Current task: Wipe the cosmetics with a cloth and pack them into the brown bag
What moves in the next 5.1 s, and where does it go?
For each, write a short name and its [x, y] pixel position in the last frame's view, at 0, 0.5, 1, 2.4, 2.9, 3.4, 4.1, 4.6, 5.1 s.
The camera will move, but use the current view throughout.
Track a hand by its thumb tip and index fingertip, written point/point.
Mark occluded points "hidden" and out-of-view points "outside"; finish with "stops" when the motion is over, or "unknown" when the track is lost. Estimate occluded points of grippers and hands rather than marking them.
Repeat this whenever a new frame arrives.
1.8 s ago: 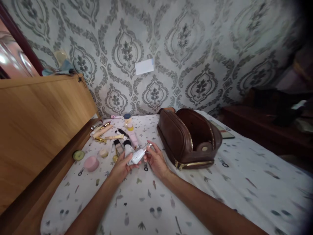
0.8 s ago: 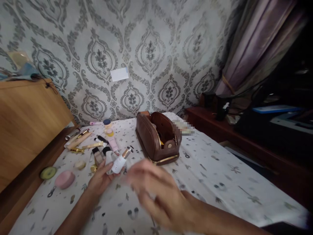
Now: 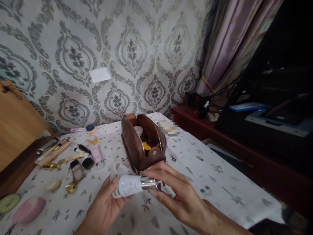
white tube with silver cap: [136, 185] [162, 138] [154, 131] [149, 147] hidden hidden [145, 143] [145, 143] hidden
white cloth: [119, 174] [143, 180] [153, 175] hidden hidden hidden [149, 177] [119, 175] hidden
left hand: [119, 177]/[120, 174] [149, 182]/[147, 162] [151, 176]/[152, 158] [152, 176]/[157, 169] [152, 172]/[159, 169] [152, 171]/[159, 170] [147, 183]/[146, 157] [116, 180]/[123, 172] [66, 162]/[69, 166]
right hand: [152, 190]/[142, 175] [174, 139]/[171, 128] [160, 129]/[155, 123] [152, 145]/[152, 148] [148, 144]/[149, 147] [148, 143]/[147, 146] [156, 134]/[151, 135] [150, 171]/[148, 176] [96, 197]/[106, 203]

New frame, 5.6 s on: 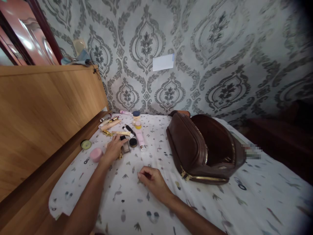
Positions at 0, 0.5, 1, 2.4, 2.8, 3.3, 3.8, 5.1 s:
white cloth: hidden hidden hidden [147, 158] [150, 162] [158, 168] [153, 163] [155, 167]
foundation bottle with black cap: [125, 146] [125, 147] [127, 145] [154, 167] [154, 162] [160, 155] [155, 166] [156, 158]
left hand: [118, 146]/[129, 140] [117, 145]/[127, 140] [121, 146]/[126, 142] [148, 145]/[152, 145] [149, 151]/[149, 143] [160, 163]/[154, 149] [150, 154]/[147, 146] [152, 155]/[151, 146]
right hand: [139, 174]/[142, 181] [139, 174]/[142, 182] [142, 166]/[142, 159] [157, 170]/[155, 160] [158, 167]/[157, 158] [170, 161]/[164, 156] [162, 167]/[158, 158] [158, 169]/[159, 159]

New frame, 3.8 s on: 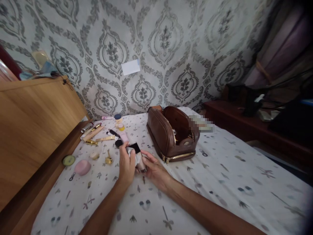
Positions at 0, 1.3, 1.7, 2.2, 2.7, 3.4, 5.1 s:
white cloth: [136, 157] [139, 160] [144, 163] [133, 158] [129, 155] [119, 150] [133, 162]
foundation bottle with black cap: [139, 159] [139, 152] [142, 150] [140, 163] [137, 161] [140, 158] [137, 157]
left hand: [132, 150]/[129, 143] [134, 150]/[133, 143] [139, 154]/[135, 145] [131, 146]/[134, 145] [131, 146]/[133, 146] [121, 141]/[122, 141] [131, 146]/[132, 144]
right hand: [142, 158]/[140, 151] [140, 160]/[141, 152] [143, 157]/[145, 149] [140, 161]/[139, 155] [139, 159]/[136, 162] [140, 160]/[139, 154] [141, 159]/[136, 157]

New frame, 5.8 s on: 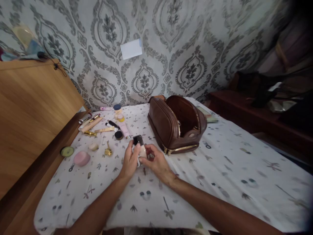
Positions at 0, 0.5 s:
right hand: [139, 157]/[142, 149] [143, 149]/[145, 152]

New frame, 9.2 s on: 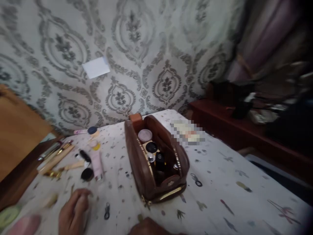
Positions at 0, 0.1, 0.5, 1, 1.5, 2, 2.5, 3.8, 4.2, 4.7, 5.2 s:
white cloth: hidden hidden [51, 212] [71, 191] hidden hidden hidden hidden hidden hidden hidden
cream jar with blue lid: [92, 132] [92, 132] [92, 132] [92, 132] [92, 132] [92, 132] [92, 132] [95, 127] [95, 147] [95, 195] [97, 211]
left hand: [86, 191]/[90, 192] [80, 190]/[88, 191] [32, 193]/[49, 190] [74, 185]/[77, 181] [88, 177]/[87, 170] [84, 181]/[85, 169] [78, 175]/[83, 170] [98, 125]/[92, 127] [95, 148]/[91, 145] [82, 206]/[84, 190] [85, 201]/[98, 196]

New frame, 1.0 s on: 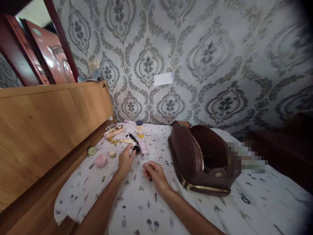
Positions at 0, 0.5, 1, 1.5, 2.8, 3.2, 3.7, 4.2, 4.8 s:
cream jar with blue lid: [139, 125] [139, 125] [139, 125] [139, 125] [144, 121] [148, 133] [149, 161] [150, 170] [150, 164]
left hand: [134, 150]/[135, 149] [139, 151]/[138, 146] [137, 152]/[137, 145] [134, 146]/[135, 145] [148, 120]/[142, 119] [151, 133]/[145, 131] [149, 159]/[146, 153] [152, 157]/[157, 160] [143, 151]/[150, 155]
right hand: [143, 162]/[143, 166] [142, 166]/[142, 169] [142, 165]/[143, 170] [142, 175]/[141, 176] [141, 173]/[141, 179] [143, 166]/[142, 169] [143, 167]/[148, 158] [141, 174]/[145, 163] [150, 165]/[145, 160]

